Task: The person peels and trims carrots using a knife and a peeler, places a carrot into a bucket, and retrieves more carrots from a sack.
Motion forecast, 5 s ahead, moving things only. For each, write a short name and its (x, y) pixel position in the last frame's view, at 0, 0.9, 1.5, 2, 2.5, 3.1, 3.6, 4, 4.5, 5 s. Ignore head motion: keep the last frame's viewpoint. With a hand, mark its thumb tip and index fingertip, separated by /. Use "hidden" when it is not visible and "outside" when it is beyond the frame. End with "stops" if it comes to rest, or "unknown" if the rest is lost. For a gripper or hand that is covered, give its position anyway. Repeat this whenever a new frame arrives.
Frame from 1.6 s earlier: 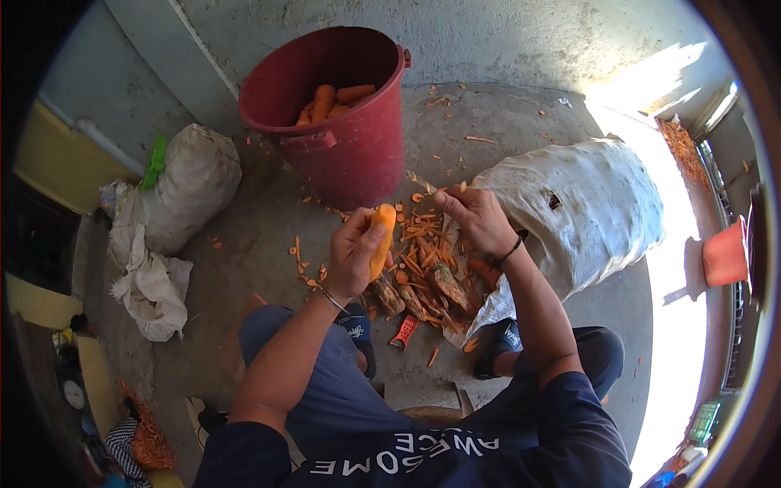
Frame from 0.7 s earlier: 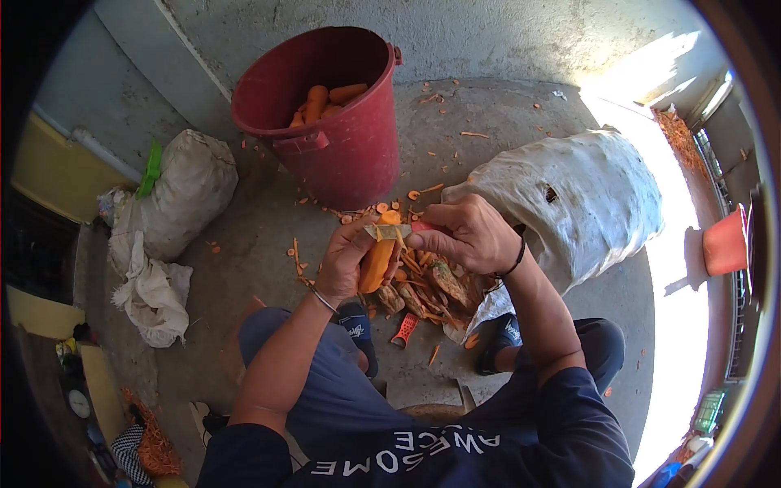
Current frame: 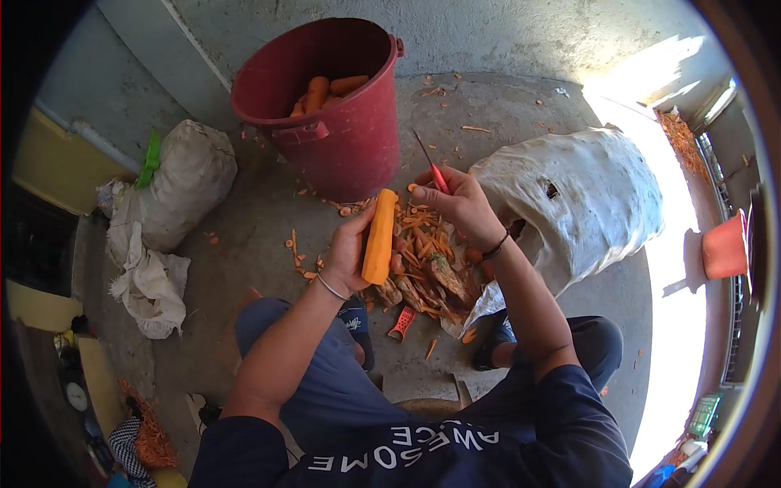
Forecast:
small peeled carrot: (379, 237) (352, 224) (354, 219) (354, 221) (356, 221) (372, 226) (377, 229) (375, 209) (393, 203) (398, 204)
red-handled knife: (434, 170) (369, 260) (374, 257) (397, 210) (381, 246) (400, 218) (418, 196) (430, 192) (427, 198) (415, 207)
left hand: (367, 201)/(397, 208) (334, 192)/(359, 196) (331, 189)/(356, 194) (331, 187)/(357, 189) (334, 185)/(357, 192) (351, 190)/(373, 189) (357, 195)/(376, 195) (334, 189)/(345, 184) (393, 211)/(402, 200) (396, 217)/(403, 204)
right hand: (412, 195)/(413, 184) (371, 276)/(386, 257) (376, 271)/(396, 255) (393, 221)/(414, 222) (379, 262)/(404, 251) (379, 261)/(404, 227) (396, 222)/(410, 215) (409, 209)/(402, 203) (423, 201)/(449, 195) (412, 209)/(430, 213)

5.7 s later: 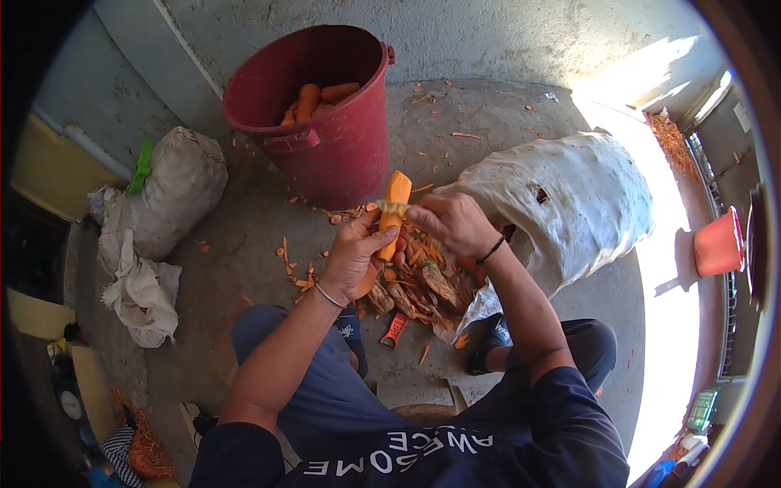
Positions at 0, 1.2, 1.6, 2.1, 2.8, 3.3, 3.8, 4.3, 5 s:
small peeled carrot: (393, 216) (396, 222) (402, 231) (395, 226) (403, 231) (407, 235) (408, 233) (405, 229) (390, 223)
red-handled knife: (412, 211) (432, 191) (456, 163) (411, 217) (426, 203) (452, 185) (444, 183) (430, 201) (449, 164)
left hand: (394, 226)/(402, 213) (403, 235)/(393, 204) (408, 249)/(403, 212) (400, 241)/(396, 208) (408, 243)/(406, 213) (409, 249)/(414, 218) (408, 250)/(413, 214) (405, 245)/(409, 213) (378, 213)/(400, 209)
right hand: (411, 213)/(427, 218) (414, 206)/(420, 201) (443, 171)/(453, 176) (410, 224)/(428, 222) (424, 205)/(432, 209) (451, 190)/(448, 192) (445, 183)/(451, 194) (429, 209)/(447, 208) (448, 172)/(444, 182)

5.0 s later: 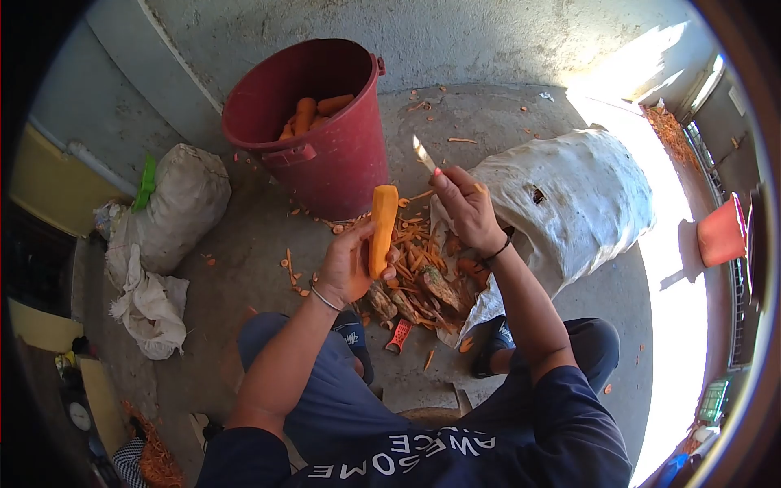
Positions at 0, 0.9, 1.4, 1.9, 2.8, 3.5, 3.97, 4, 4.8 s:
small peeled carrot: (382, 231) (375, 236) (379, 238) (375, 233) (364, 227) (358, 228) (358, 228) (358, 229) (338, 155)
red-handled knife: (436, 171) (392, 227) (441, 160) (424, 194) (344, 242) (421, 178) (340, 268) (344, 263) (344, 142)
left hand: (369, 221)/(391, 216) (357, 219)/(381, 219) (364, 218)/(386, 221) (356, 209)/(380, 216) (341, 206)/(366, 211) (337, 203)/(366, 216) (331, 202)/(361, 211) (333, 203)/(362, 213) (312, 196)/(319, 189)
right hand: (434, 179)/(433, 188) (391, 235)/(409, 232) (430, 175)/(432, 176) (411, 197)/(414, 216) (370, 246)/(392, 239) (423, 183)/(443, 197) (361, 268)/(388, 263) (363, 265)/(391, 260) (353, 134)/(351, 146)

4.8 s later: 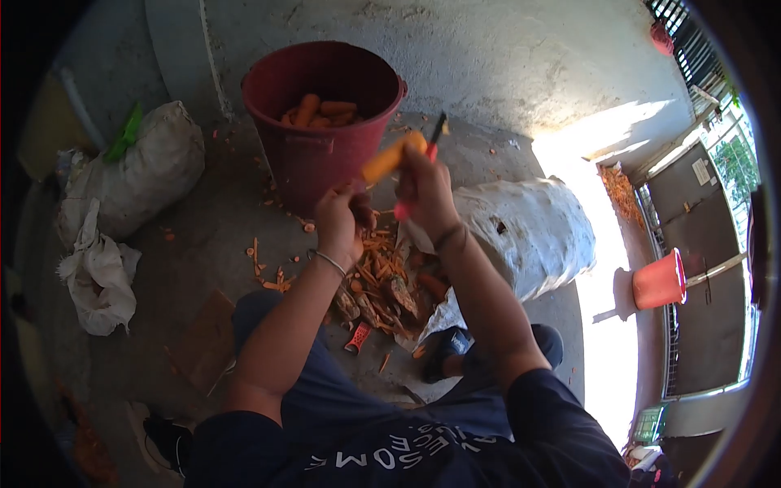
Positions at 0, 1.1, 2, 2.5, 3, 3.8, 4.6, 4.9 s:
red-handled knife: (430, 152) (393, 329) (393, 329) (393, 329) (393, 329) (393, 329) hidden hidden
orange-red Y-shaped peeler: (357, 337) (357, 337) (357, 337) (357, 337) (357, 337) (357, 337) (357, 337) (379, 316)
large thick carrot: hidden hidden hidden hidden (447, 324) (391, 226) (365, 219) (382, 215)
left hand: (350, 186)/(354, 182) (421, 201)/(414, 194) (416, 212)/(413, 198) (416, 222)/(415, 204) (407, 242)/(405, 227) (401, 192)/(414, 204) (348, 183)/(374, 192) (369, 192)/(398, 202)
right hand: (410, 146)/(403, 154) (440, 267)/(448, 265) (471, 323)/(473, 308) (471, 305)/(474, 302) (448, 308)/(444, 306) (418, 230)/(420, 199) (367, 340)/(372, 334) (354, 346)/(357, 333)

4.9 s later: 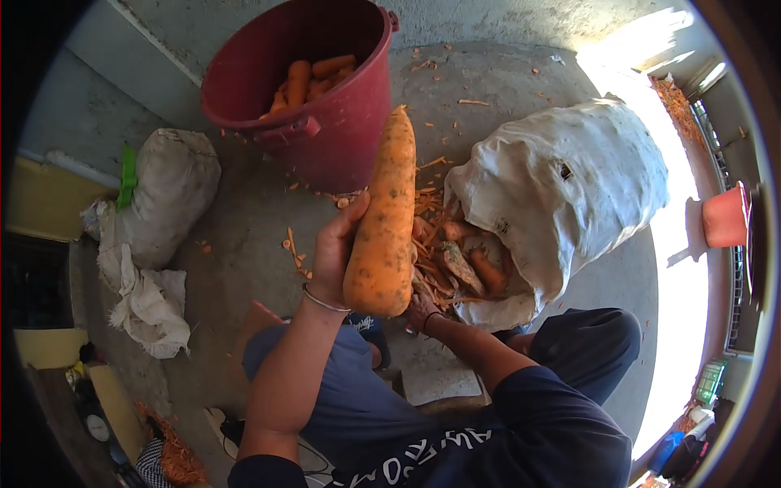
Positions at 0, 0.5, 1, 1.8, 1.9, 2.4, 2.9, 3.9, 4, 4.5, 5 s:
orange-red Y-shaped peeler: (435, 293) (479, 240) (481, 270) (489, 309) (500, 278) (538, 173) (474, 311) (470, 307) (473, 311) (524, 211) (501, 249)
large thick carrot: (384, 222) (407, 232) (437, 248) (468, 280) (469, 290) (450, 275) (457, 283) (448, 282) (452, 284) (457, 297) (432, 281)
left hand: (357, 194)/(406, 194) (380, 207)/(422, 214) (425, 230)/(450, 233) (456, 273)/(472, 262) (458, 282)/(474, 270) (426, 267)/(456, 271) (442, 268)/(469, 273) (435, 269)/(460, 272) (439, 271)/(465, 274) (430, 284)/(453, 291) (415, 265)/(445, 273)
right hand: (411, 330)/(413, 314) (496, 241)/(493, 230) (496, 283)/(502, 266) (504, 313)/(510, 299) (518, 285)/(523, 273) (552, 184)/(554, 184) (492, 317)/(499, 300) (485, 312)/(489, 297) (489, 315)/(487, 298) (527, 209)/(530, 206) (520, 248)/(518, 237)

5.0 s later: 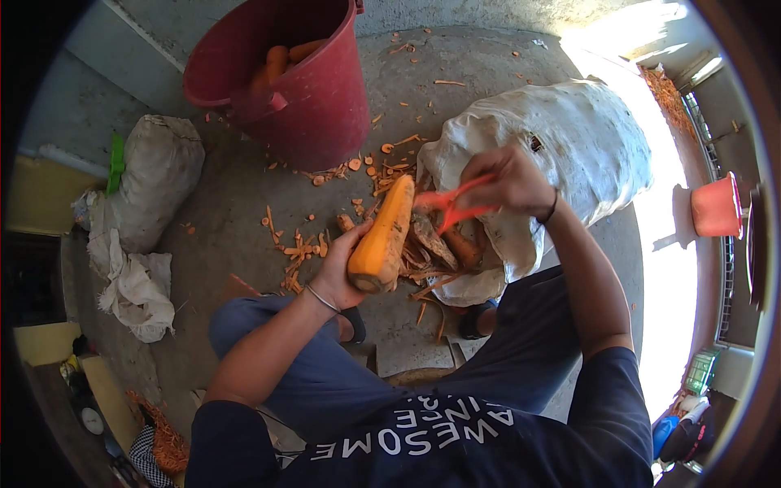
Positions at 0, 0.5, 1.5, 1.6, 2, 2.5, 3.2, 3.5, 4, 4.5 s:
orange-red Y-shaped peeler: (447, 203) (423, 245) (404, 268) (407, 271) (485, 160) (419, 252) (504, 148) (442, 236) (467, 180) (433, 243)
large thick carrot: (383, 238) (399, 241) (392, 238) (399, 237) (406, 257) (389, 237) (409, 256) (395, 242) (404, 255) (394, 243)
left hand: (365, 221)/(397, 231) (378, 226)/(410, 235) (374, 224)/(405, 232) (380, 224)/(413, 233) (379, 244)/(413, 257) (370, 220)/(403, 228) (375, 240)/(414, 255) (374, 229)/(405, 237) (380, 238)/(416, 254) (375, 229)/(407, 236)
right hand: (464, 199)/(463, 190) (433, 250)/(436, 231) (417, 266)/(424, 250) (422, 266)/(424, 249) (490, 158)/(499, 156) (431, 253)/(434, 237) (507, 143)/(517, 147) (449, 235)/(459, 220) (475, 174)/(484, 170) (443, 242)/(447, 229)

